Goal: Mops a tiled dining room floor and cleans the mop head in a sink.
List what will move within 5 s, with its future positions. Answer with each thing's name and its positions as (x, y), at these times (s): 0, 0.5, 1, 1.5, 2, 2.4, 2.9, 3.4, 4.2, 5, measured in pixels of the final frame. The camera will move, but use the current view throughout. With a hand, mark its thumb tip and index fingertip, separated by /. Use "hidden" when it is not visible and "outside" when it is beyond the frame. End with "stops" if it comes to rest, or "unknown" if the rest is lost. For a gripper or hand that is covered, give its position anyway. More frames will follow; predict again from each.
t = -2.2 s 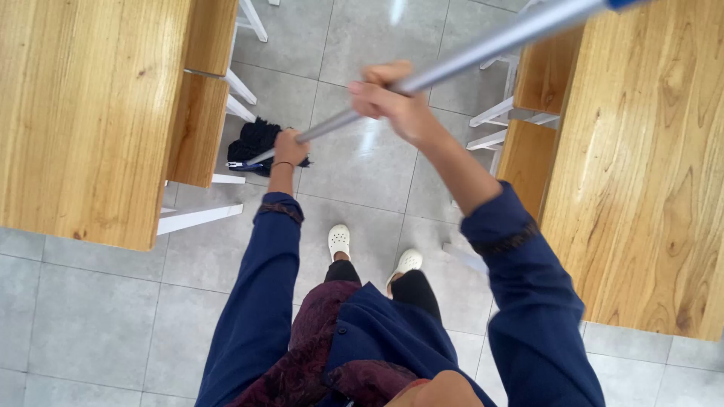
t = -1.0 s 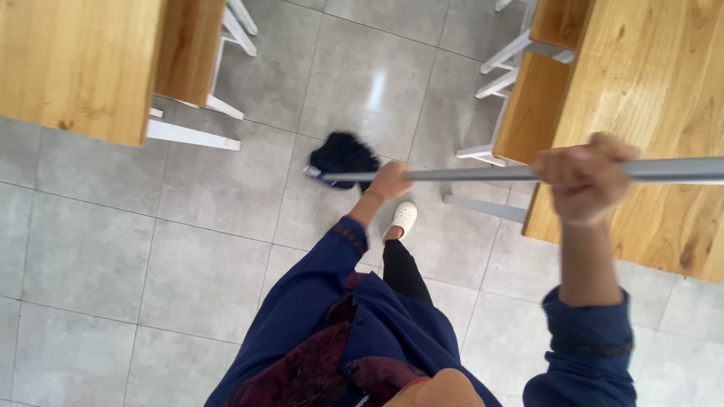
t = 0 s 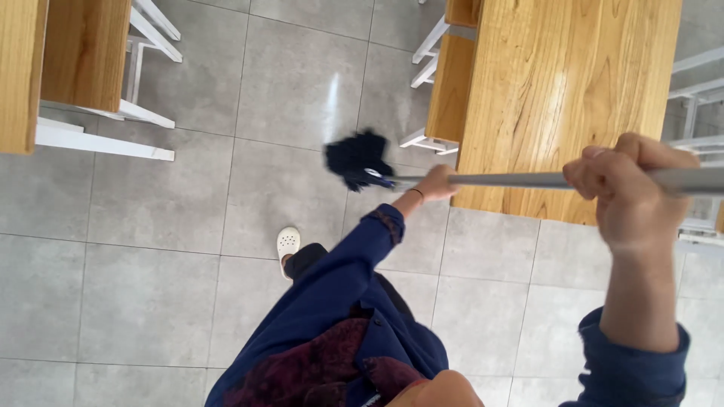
dark string mop with silver pole and blue grip: (459, 179) (410, 147) (258, 112) (401, 160) (337, 112) (228, 151) (352, 244) (492, 345) outside outside
left hand: (458, 185)/(453, 192) (412, 160)/(406, 157) (274, 133)/(273, 135) (413, 181)/(410, 183) (352, 135)/(348, 137) (243, 164)/(239, 161) (343, 232)/(339, 230) (478, 310)/(472, 306) outside/(703, 399) outside
right hand: (598, 144)/(614, 197) (570, 99)/(579, 142) (346, 58)/(361, 77) (488, 161)/(482, 174) (457, 73)/(457, 106) (272, 85)/(293, 99) (460, 276)/(478, 294) outside outside outside

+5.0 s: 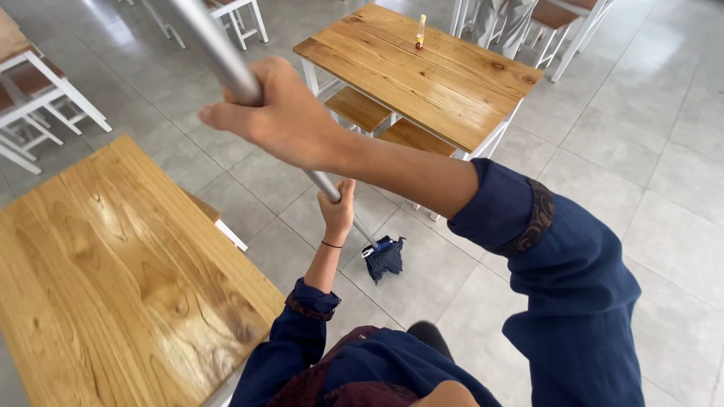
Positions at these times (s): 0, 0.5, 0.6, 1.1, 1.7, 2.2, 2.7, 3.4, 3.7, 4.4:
dark string mop with silver pole and blue grip: (327, 188) (306, 49) (293, 35) outside outside outside outside outside outside outside
left hand: (351, 177)/(342, 203) (310, 68)/(310, 94) (295, 59)/(297, 83) (207, 4)/(213, 24) outside outside outside outside outside outside
right hand: (203, 117)/(261, 125) outside outside outside outside outside outside outside outside outside

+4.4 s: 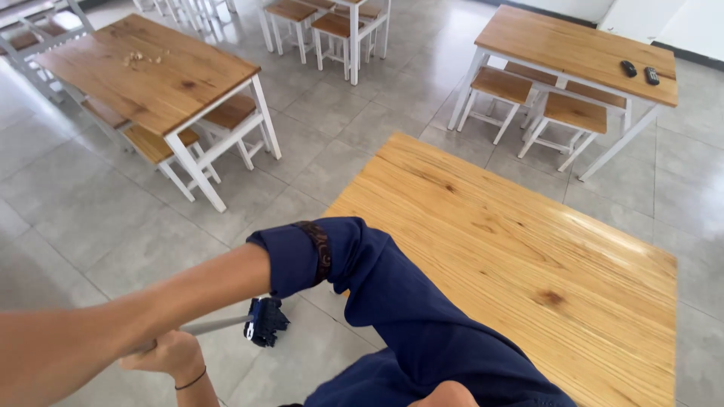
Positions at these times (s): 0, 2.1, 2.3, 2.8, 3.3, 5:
dark string mop with silver pole and blue grip: (195, 329) outside outside outside outside outside
left hand: (150, 316)/(156, 333) outside outside outside outside outside

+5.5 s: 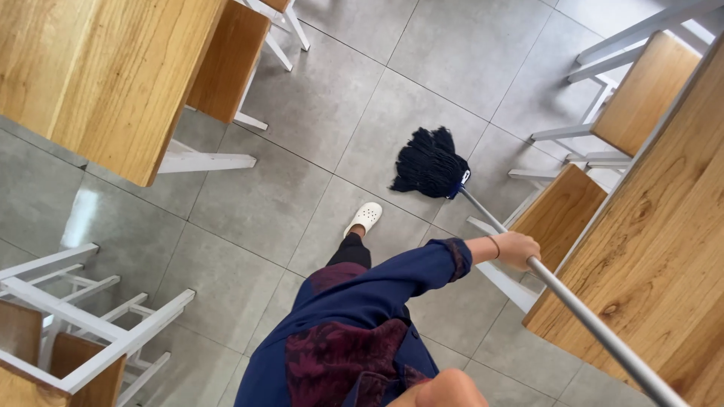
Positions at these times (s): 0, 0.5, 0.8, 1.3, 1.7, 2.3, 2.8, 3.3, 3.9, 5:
dark string mop with silver pole and blue grip: (539, 268) (439, 128) (332, 30) (432, 164) (529, 302) (308, 280) (180, 229) (313, 355) outside (106, 334)
left hand: (531, 269)/(527, 268) (435, 135)/(431, 135) (349, 54)/(335, 38) (431, 155)/(419, 151) (529, 283)/(523, 277) (327, 257)/(324, 257) (196, 216)/(189, 207) (331, 308)/(326, 310) outside (145, 289)/(136, 287)

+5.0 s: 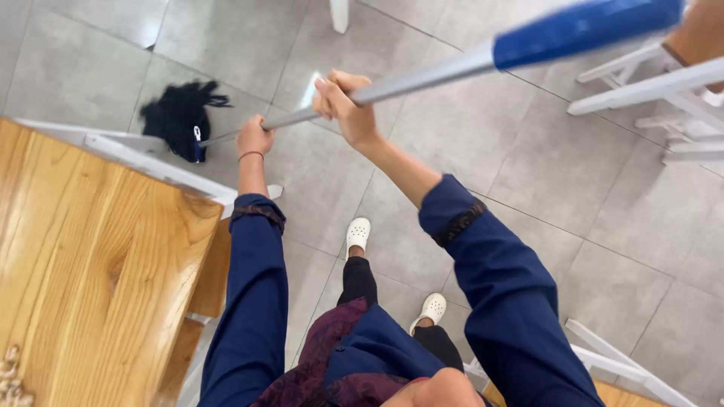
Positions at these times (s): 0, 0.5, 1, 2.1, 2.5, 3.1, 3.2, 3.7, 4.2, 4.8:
dark string mop with silver pole and blue grip: (275, 122) (562, 232) outside (388, 297) (497, 403) outside outside (309, 393) outside outside
left hand: (277, 124)/(266, 121) (504, 210)/(494, 206) (681, 355)/(669, 347) (376, 250)/(374, 247) (479, 337)/(481, 335) outside (454, 400)/(454, 399) (313, 331)/(313, 324) outside outside
right hand: (325, 77)/(342, 102) outside outside (489, 383)/(496, 405) outside outside outside outside outside outside

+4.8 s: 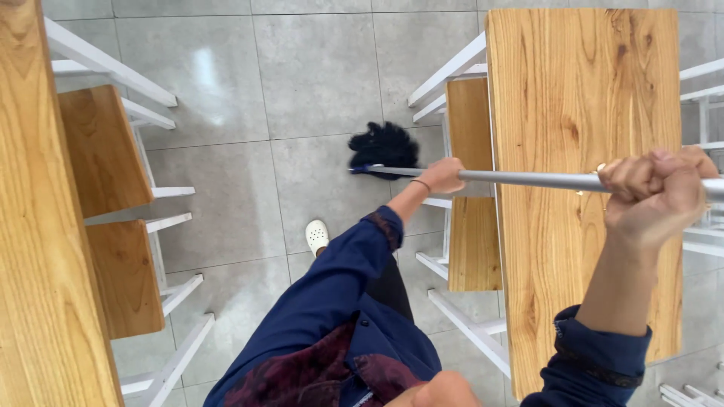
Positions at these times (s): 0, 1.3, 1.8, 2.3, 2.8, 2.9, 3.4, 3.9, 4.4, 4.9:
dark string mop with silver pole and blue grip: (469, 175) (462, 122) (464, 119) (472, 112) (385, 129) (368, 137) (476, 244) (494, 316) (307, 335) (350, 328)
left hand: (458, 181)/(456, 183) (456, 135)/(445, 138) (451, 134)/(440, 137) (460, 130)/(449, 131) (370, 128)/(366, 129) (355, 134)/(353, 132) (451, 220)/(450, 218) (477, 283)/(475, 282) (309, 285)/(310, 281) (347, 290)/(334, 286)
right hand: (656, 154)/(651, 188) (505, 17)/(517, 43) (526, 24)/(545, 58) (534, 36)/(557, 61) (486, 104)/(509, 124) (466, 125)/(486, 143) (632, 289)/(653, 319) (664, 385)/(674, 405) (380, 404)/outside (449, 368)/(460, 384)

